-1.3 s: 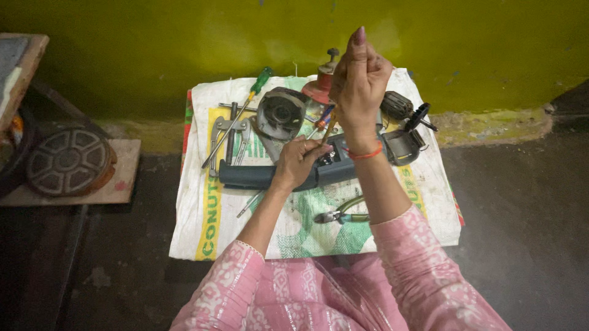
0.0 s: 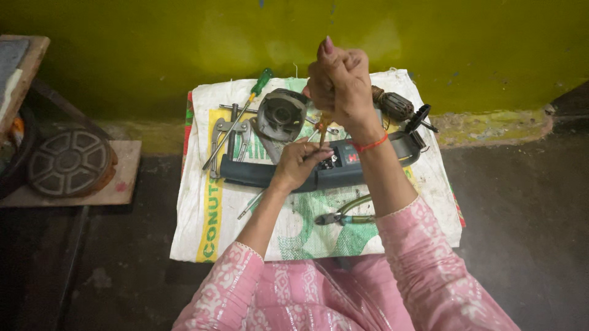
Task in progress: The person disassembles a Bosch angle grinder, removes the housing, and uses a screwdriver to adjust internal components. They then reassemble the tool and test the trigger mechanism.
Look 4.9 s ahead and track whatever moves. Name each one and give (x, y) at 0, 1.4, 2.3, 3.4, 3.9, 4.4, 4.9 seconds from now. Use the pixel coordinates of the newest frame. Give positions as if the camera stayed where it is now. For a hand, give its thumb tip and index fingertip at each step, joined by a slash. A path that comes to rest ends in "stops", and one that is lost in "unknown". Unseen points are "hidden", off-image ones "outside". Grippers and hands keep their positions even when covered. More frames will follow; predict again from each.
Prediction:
left hand: (328, 153)/(330, 151) (342, 173)/(317, 123) (343, 176)/(322, 141) (345, 175)/(324, 141) (341, 164)/(328, 138) (328, 151)/(326, 149) (327, 151)/(323, 150)
right hand: (330, 44)/(333, 84) (344, 76)/(335, 83) (356, 53)/(345, 95) (375, 49)/(355, 85) (375, 63)/(360, 84) (346, 67)/(340, 88) (336, 55)/(341, 92)

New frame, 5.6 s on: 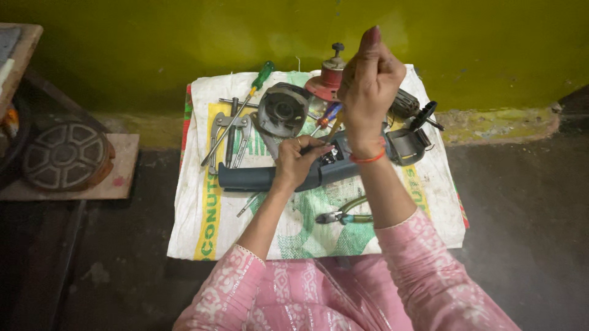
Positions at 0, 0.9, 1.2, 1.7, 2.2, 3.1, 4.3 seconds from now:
right hand: (372, 38)/(352, 72) (348, 43)/(350, 88) (341, 35)/(342, 77) (348, 36)/(329, 60) (358, 47)/(338, 76) (344, 43)/(345, 87) (338, 51)/(337, 89)

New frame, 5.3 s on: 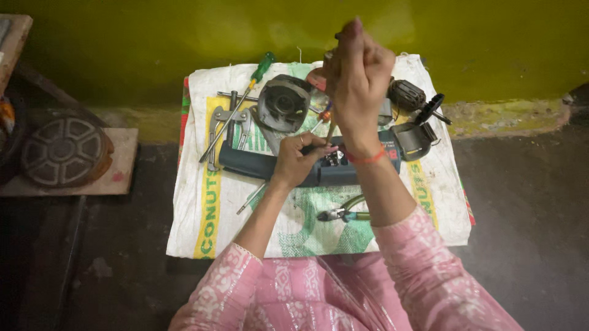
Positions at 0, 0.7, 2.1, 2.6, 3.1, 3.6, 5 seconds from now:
yellow-handled screwdriver: (333, 120) (345, 127) (358, 142) (352, 135) (349, 137) (347, 139) (335, 146)
left hand: (332, 151)/(331, 147) (336, 190)/(333, 123) (331, 174)/(301, 126) (328, 175)/(303, 128) stops
right hand: (361, 29)/(344, 74) (388, 59)/(367, 92) (420, 114)/(386, 137) (425, 93)/(385, 118) (416, 92)/(379, 119) (414, 98)/(377, 126) (392, 115)/(371, 143)

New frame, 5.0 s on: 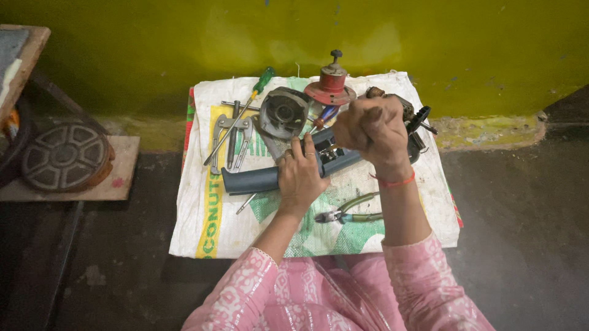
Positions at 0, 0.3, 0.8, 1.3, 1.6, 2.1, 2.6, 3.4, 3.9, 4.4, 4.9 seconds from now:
yellow-handled screwdriver: (337, 143) (340, 137) (339, 135) (339, 131) (345, 132) (347, 129) (347, 131) (343, 131) (340, 131) (343, 127) hidden
right hand: (387, 115)/(368, 142) (388, 101)/(368, 128) (384, 86)/(380, 122) (380, 80)/(362, 113) (389, 78)/(364, 103) (367, 90)/(355, 112) (372, 97)/(359, 97) (354, 82)/(328, 100) (382, 84)/(358, 100) (390, 72)/(365, 90) (419, 78)/(395, 91)

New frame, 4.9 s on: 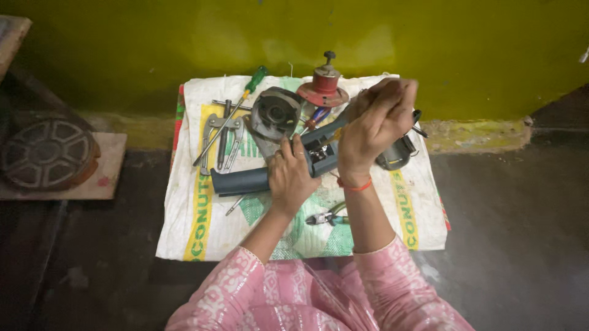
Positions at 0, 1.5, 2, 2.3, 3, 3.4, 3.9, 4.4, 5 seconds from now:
yellow-handled screwdriver: hidden (320, 131) (322, 128) (324, 122) (324, 125) (329, 119) (333, 120) (338, 121) (330, 121)
right hand: (403, 81)/(381, 94) (340, 89)/(324, 110) (361, 88)/(342, 115) (362, 74)/(337, 103) (365, 81)/(348, 105) (374, 62)/(347, 80) (362, 64)/(341, 82) (349, 99)/(322, 98) (379, 54)/(340, 91)

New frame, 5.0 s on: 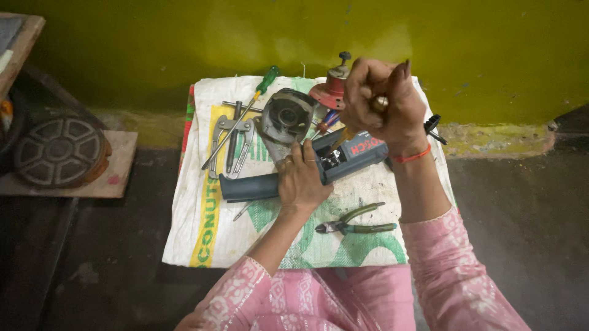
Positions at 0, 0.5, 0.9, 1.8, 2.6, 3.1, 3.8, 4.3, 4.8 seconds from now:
yellow-handled screwdriver: (349, 132) (337, 131) (345, 130) (360, 139) (346, 144) (340, 139) (338, 138) (351, 135) (366, 131)
right hand: (407, 64)/(361, 100) (374, 70)/(352, 96) (397, 63)/(371, 84) (395, 92)/(378, 105) (389, 102)/(390, 124) (376, 82)/(368, 118) (378, 80)/(358, 114) (406, 73)/(374, 93) (382, 91)/(366, 95)

